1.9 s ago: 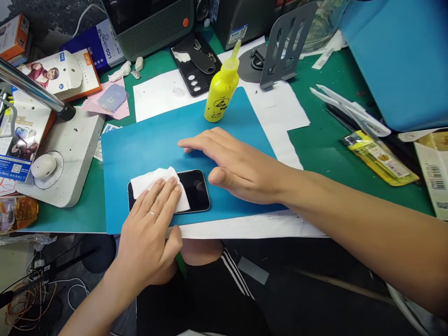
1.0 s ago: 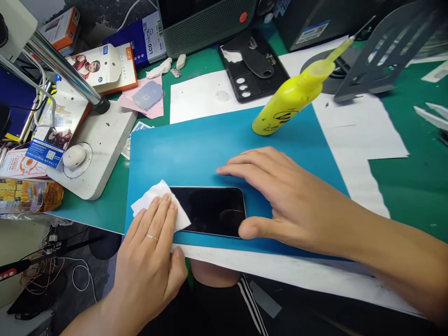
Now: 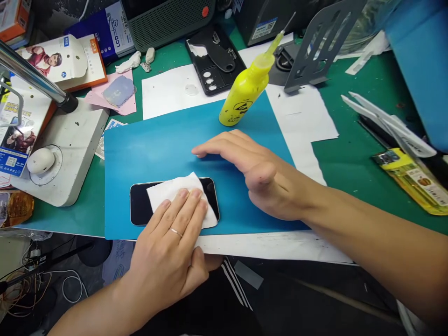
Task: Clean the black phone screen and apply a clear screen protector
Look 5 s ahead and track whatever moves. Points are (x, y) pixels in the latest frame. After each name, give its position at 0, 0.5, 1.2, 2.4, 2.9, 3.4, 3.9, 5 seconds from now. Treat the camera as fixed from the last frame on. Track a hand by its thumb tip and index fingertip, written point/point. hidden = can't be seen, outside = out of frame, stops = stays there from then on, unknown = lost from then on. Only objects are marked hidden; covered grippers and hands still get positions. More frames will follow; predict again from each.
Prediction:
white cleaning wipe: (182, 197) (187, 200) (181, 198) (193, 198) (188, 202) (185, 196) (154, 211) (153, 209)
left hand: (190, 239)/(205, 202) (187, 241)/(209, 206) (182, 237)/(208, 206) (183, 238)/(213, 210) (183, 239)/(213, 213) (177, 232)/(206, 203) (157, 251)/(179, 217) (145, 245)/(178, 218)
right hand: (265, 181)/(187, 158) (270, 179)/(187, 158) (280, 171)/(188, 154) (278, 168)/(188, 154) (273, 169)/(188, 157) (276, 167)/(189, 155) (274, 177)/(186, 156) (267, 173)/(187, 152)

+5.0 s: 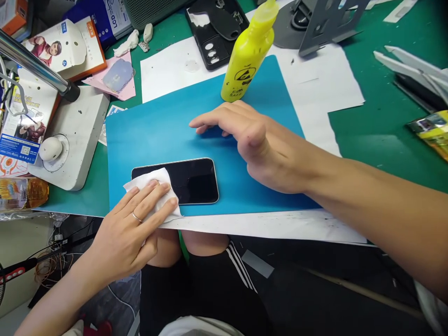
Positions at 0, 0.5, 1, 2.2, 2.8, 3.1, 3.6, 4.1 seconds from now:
white cleaning wipe: (153, 191) (156, 187) (162, 191) (153, 192) (189, 186) (189, 184) (187, 178) (187, 186)
left hand: (147, 225)/(177, 200) (147, 217)/(176, 198) (150, 221)/(179, 200) (147, 223)/(178, 199) (180, 226)/(211, 201) (180, 222)/(213, 197) (180, 215)/(212, 188) (181, 219)/(210, 189)
right hand: (253, 137)/(185, 132) (256, 135)/(183, 135) (253, 138)/(183, 136) (248, 136)/(183, 135) (259, 130)/(193, 150) (258, 127)/(190, 149) (259, 123)/(192, 147) (265, 128)/(190, 144)

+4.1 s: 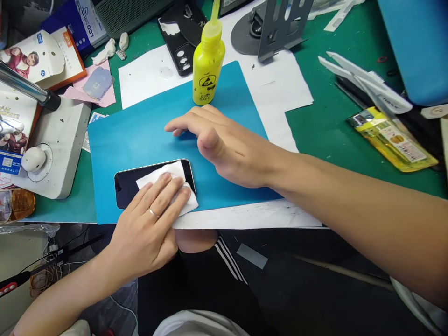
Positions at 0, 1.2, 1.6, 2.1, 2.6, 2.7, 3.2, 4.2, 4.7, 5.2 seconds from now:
white cleaning wipe: (168, 187) (149, 196) (169, 187) (150, 191) (155, 188) (152, 190) (159, 187) (160, 187) (168, 187) (165, 185)
left hand: (165, 219)/(188, 188) (198, 239)/(153, 192) (207, 243)/(180, 189) (184, 232)/(174, 196) (166, 219)/(178, 195) (165, 220)/(182, 199) (164, 214)/(181, 195) (169, 216)/(187, 193) (172, 221)/(190, 196) (168, 216)/(186, 192)
right hand: (204, 136)/(165, 148) (229, 139)/(177, 136) (192, 178)/(173, 152) (162, 144)/(169, 151) (179, 128)/(171, 154) (183, 127)/(175, 155) (177, 124)/(169, 154) (177, 114)/(170, 152) (177, 114)/(171, 153) unknown

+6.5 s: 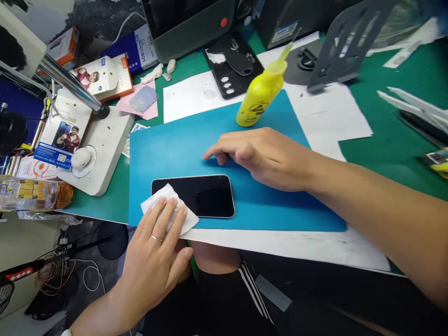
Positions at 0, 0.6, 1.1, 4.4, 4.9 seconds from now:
white cleaning wipe: (169, 208) (154, 200) (189, 180) (201, 196) (201, 187)
left hand: (183, 243)/(182, 208) (188, 238)/(167, 197) (251, 224)/(208, 175) (207, 235)/(230, 207) (206, 222)/(229, 191)

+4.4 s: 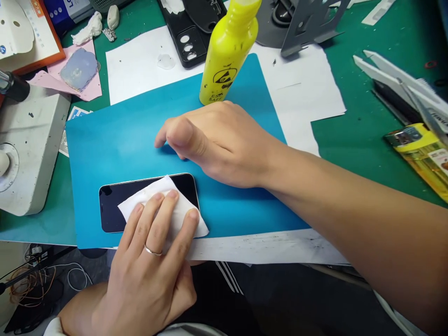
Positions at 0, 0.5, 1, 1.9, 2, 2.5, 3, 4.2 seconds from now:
white cleaning wipe: (164, 205) (160, 196) (100, 223) (62, 171) stops
black smartphone: (149, 203) (149, 203) (149, 203) (166, 156) (162, 155) (144, 188) (147, 196) (162, 210)
left hand: (173, 251)/(195, 217) (169, 239)/(192, 199) (93, 236)/(107, 230) (119, 233)/(124, 124) (128, 224)/(112, 118) unknown

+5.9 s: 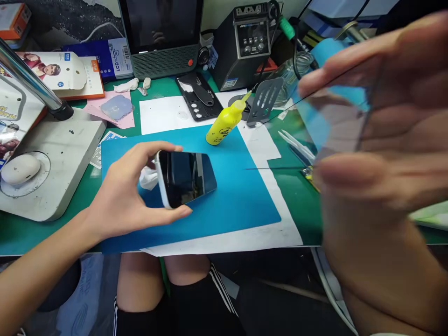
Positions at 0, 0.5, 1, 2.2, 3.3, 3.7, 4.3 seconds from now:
white cleaning wipe: (148, 177) (148, 177) (140, 173) (155, 197) (158, 201) (159, 208) (158, 192)
black smartphone: (186, 177) (183, 195) (184, 196) (188, 196) stops
clear screen protector with black border: hidden (304, 167) hidden (268, 174) stops
left hand: (186, 211)/(179, 156) (163, 222)/(165, 175) (132, 166)/(134, 169) (182, 248)/(169, 207) (213, 256)/(174, 197) (218, 259)/(177, 201) (214, 247)/(173, 193)

